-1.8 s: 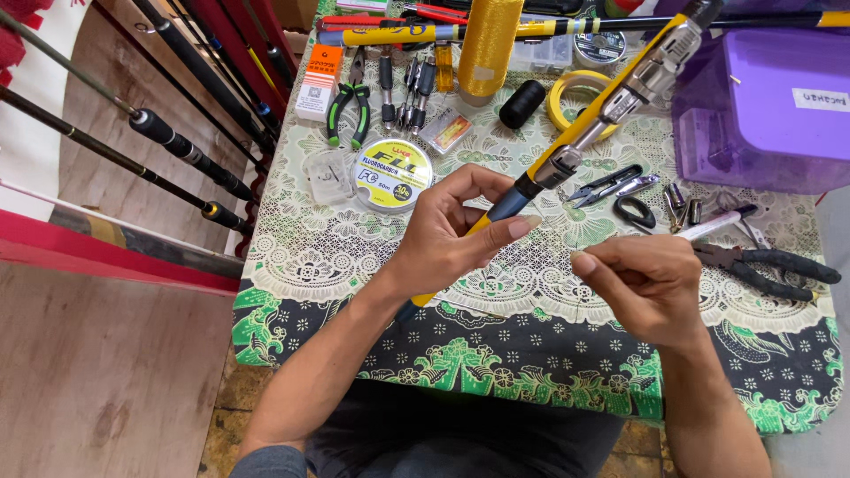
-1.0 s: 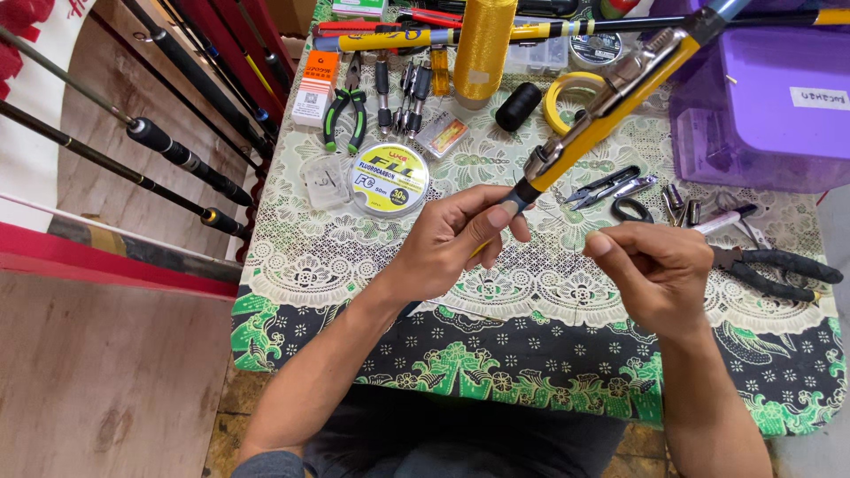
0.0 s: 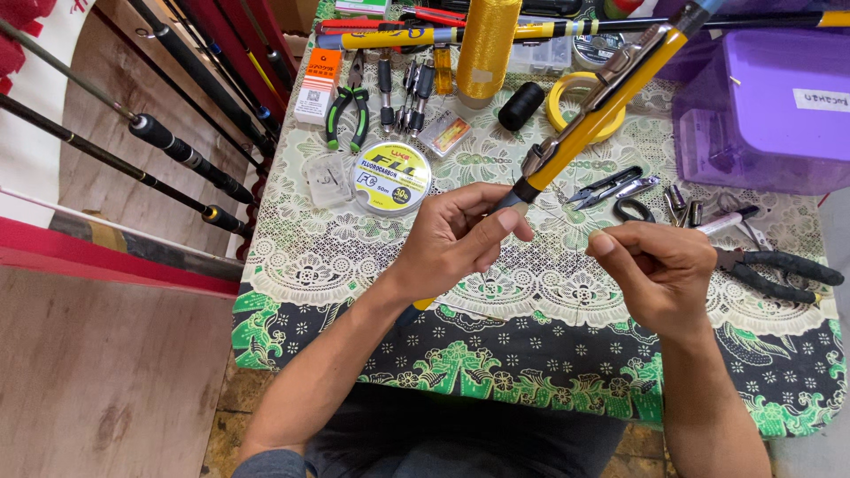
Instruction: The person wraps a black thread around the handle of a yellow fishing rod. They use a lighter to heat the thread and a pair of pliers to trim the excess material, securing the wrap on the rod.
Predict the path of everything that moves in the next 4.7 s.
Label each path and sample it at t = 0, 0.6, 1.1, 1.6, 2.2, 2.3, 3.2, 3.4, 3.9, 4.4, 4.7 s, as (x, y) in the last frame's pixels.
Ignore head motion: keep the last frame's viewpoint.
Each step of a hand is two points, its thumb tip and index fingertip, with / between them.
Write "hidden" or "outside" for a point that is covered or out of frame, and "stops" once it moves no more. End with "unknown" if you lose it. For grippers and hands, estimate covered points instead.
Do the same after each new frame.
yellow fishing rod with metal reel seat: (551, 159) (550, 153) (546, 150) (545, 149) (549, 152) (556, 159) (558, 171) (545, 173) stops
left hand: (513, 218)/(527, 207) (511, 211)/(524, 196) (501, 206)/(518, 188) (519, 222)/(506, 195) (526, 229)/(508, 197) (525, 229)/(516, 205) (523, 227)/(533, 225) (524, 217)/(532, 234) (523, 218)/(523, 232) (527, 223)/(510, 236) (526, 222)/(509, 232)
right hand: (596, 240)/(590, 251) (598, 237)/(594, 245) (598, 236)/(595, 246) (597, 237)/(593, 241) (595, 236)/(592, 244) (594, 236)/(592, 245) (584, 241)/(581, 250) (570, 236)/(571, 257) (569, 230)/(570, 249) (607, 217)/(604, 195) (678, 204)/(688, 209)

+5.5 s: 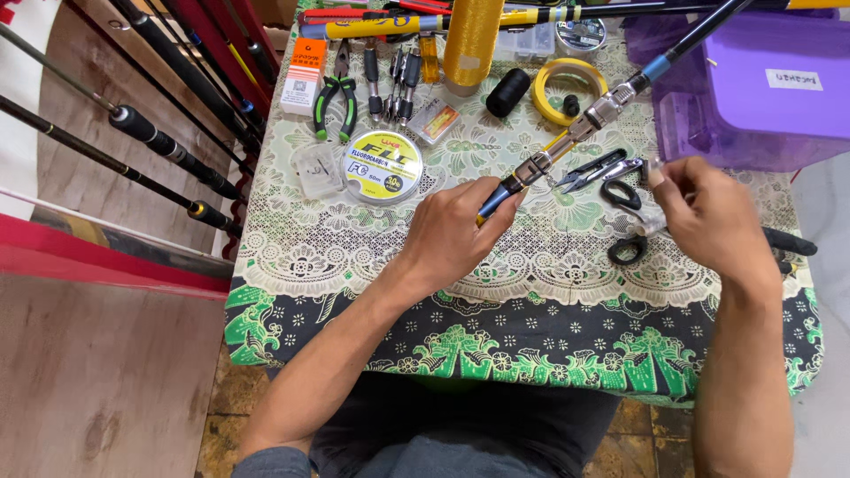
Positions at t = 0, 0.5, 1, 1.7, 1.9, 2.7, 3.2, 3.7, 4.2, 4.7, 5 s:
yellow fishing rod with metal reel seat: (542, 159) (541, 162) (540, 162) (537, 163) (538, 163) (535, 159) (524, 147) (513, 137) (507, 133) (514, 138) (516, 139)
silver nail clipper: (655, 173) (564, 180) (539, 194) (535, 193) (535, 194) (590, 170) (657, 182) hidden hidden hidden hidden
left hand: (515, 203)/(495, 206) (515, 204)/(500, 198) (512, 204)/(494, 194) (510, 203)/(493, 194) (510, 203)/(493, 194) (513, 199)/(494, 191) (506, 189)/(491, 185) (497, 180)/(488, 169) (498, 173)/(487, 158) (501, 178)/(491, 162) (498, 184)/(490, 171)
right hand: (651, 178)/(661, 193) (553, 207)/(587, 154) (529, 221)/(561, 183) (527, 224)/(558, 188) (531, 224)/(559, 189) (593, 194)/(628, 170) (643, 180)/(663, 200) (601, 187)/(603, 167) (586, 176)/(594, 169) (588, 138)/(591, 113) (558, 119)/(575, 94)

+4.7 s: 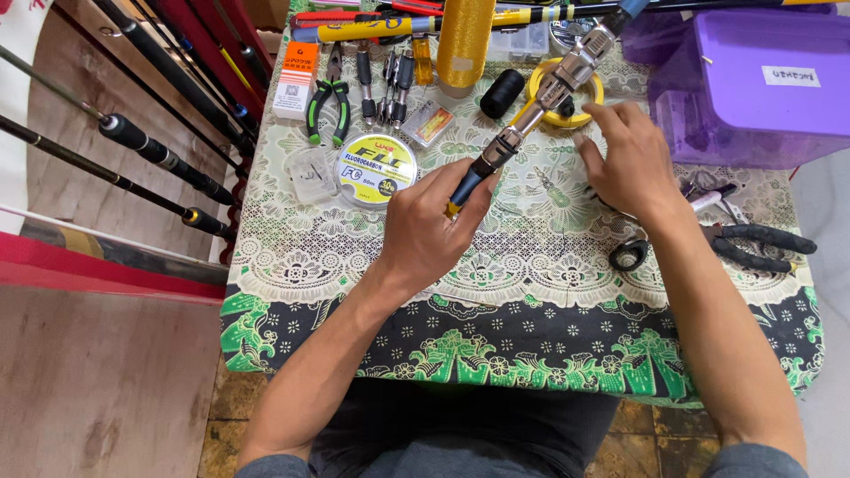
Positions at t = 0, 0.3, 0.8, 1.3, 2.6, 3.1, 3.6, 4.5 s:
yellow fishing rod with metal reel seat: (506, 141) (508, 142) (507, 144) (525, 152) (520, 139) (530, 139) (522, 128) (529, 130)
black thread snips: (598, 174) (603, 169) (611, 160) stops
thin black thread: hidden hidden hidden hidden (530, 201) (540, 194) stops
left hand: (494, 182)/(484, 165) (491, 188)/(483, 174) (492, 190)/(483, 181) (505, 197)/(502, 208) (498, 205)/(480, 182) (508, 207)/(496, 193) (498, 191)/(506, 183) (495, 190)/(510, 172)
right hand: (583, 137)/(587, 112) (554, 118)/(571, 93) (590, 92)/(584, 95) (572, 124)/(544, 123) (562, 219)/(562, 231) (574, 214)/(575, 224) (577, 210)/(578, 220) (580, 209)/(581, 222)

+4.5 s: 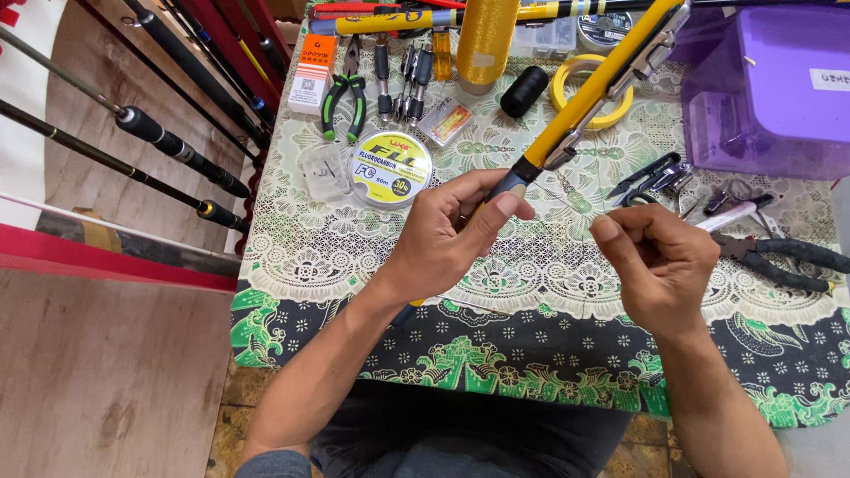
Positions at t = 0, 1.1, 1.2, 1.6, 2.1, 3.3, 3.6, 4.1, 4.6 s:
yellow fishing rod with metal reel seat: (552, 138) (555, 146) (558, 148) (551, 138) (557, 140) (558, 143) (546, 136) (535, 126) (525, 123)
left hand: (512, 201)/(530, 181) (533, 228)/(514, 186) (531, 223)/(514, 193) (507, 197)/(530, 182) (516, 206)/(524, 193) (525, 216)/(513, 191) (502, 194)/(526, 181) (507, 200)/(513, 180) (514, 202)/(494, 172)

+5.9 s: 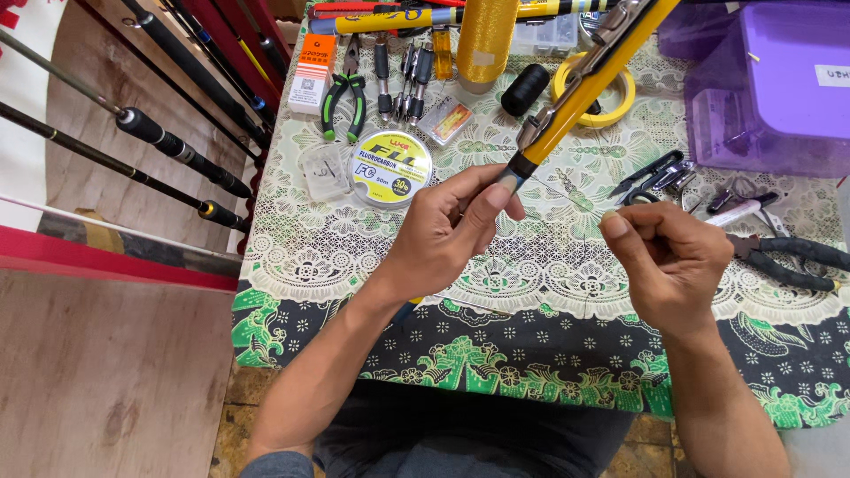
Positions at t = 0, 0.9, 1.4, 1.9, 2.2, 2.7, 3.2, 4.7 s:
yellow fishing rod with metal reel seat: (546, 134) (550, 137) (559, 140) (564, 148) (562, 147) (558, 148) (550, 143) (546, 137)
thin black thread: (564, 195) (565, 196) (568, 196) (573, 203) (570, 201) (566, 204) (558, 211) (556, 214)
left hand: (505, 196)/(526, 180) (527, 212)/(510, 173) (507, 197)/(532, 178) (522, 215)/(522, 199) (513, 200)/(527, 186) (514, 208)/(523, 189) (518, 210)/(520, 182) (505, 201)/(514, 176)
right hand: (611, 218)/(613, 229) (611, 220)/(612, 232) (611, 218)/(613, 231) (610, 221)/(610, 231) (610, 220)/(610, 231) (605, 224)/(605, 238) (591, 242)/(592, 250) (592, 253)/(593, 258)

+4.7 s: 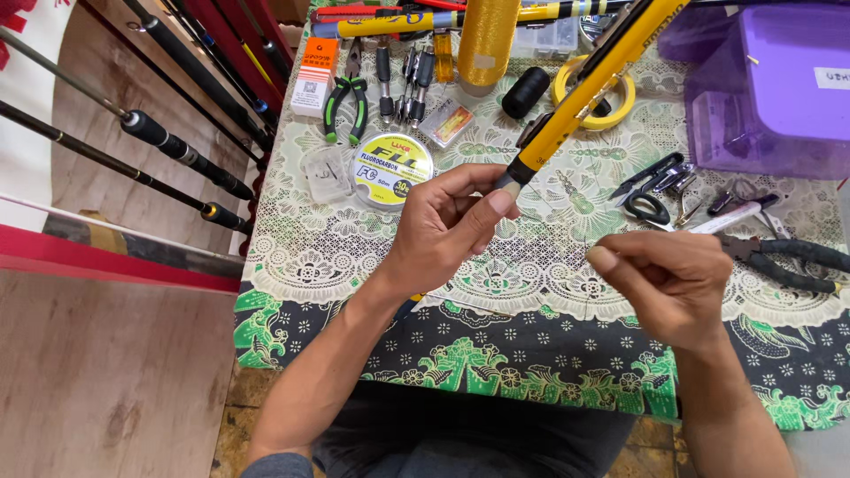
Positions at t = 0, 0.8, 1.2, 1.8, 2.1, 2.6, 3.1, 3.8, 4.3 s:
thin black thread: (556, 215) (564, 209) (560, 195) (567, 201) (566, 198) (568, 202) (561, 196) (564, 198) (568, 201)
left hand: (505, 203)/(514, 178) (528, 226)/(515, 200) (501, 193)/(525, 178) (517, 209)/(524, 198) (508, 200)/(531, 189) (521, 213)/(512, 197) (509, 197)/(518, 174) (505, 191)/(526, 180) (518, 206)/(527, 191)
right hand: (592, 254)/(593, 259) (605, 231)/(607, 244) stops

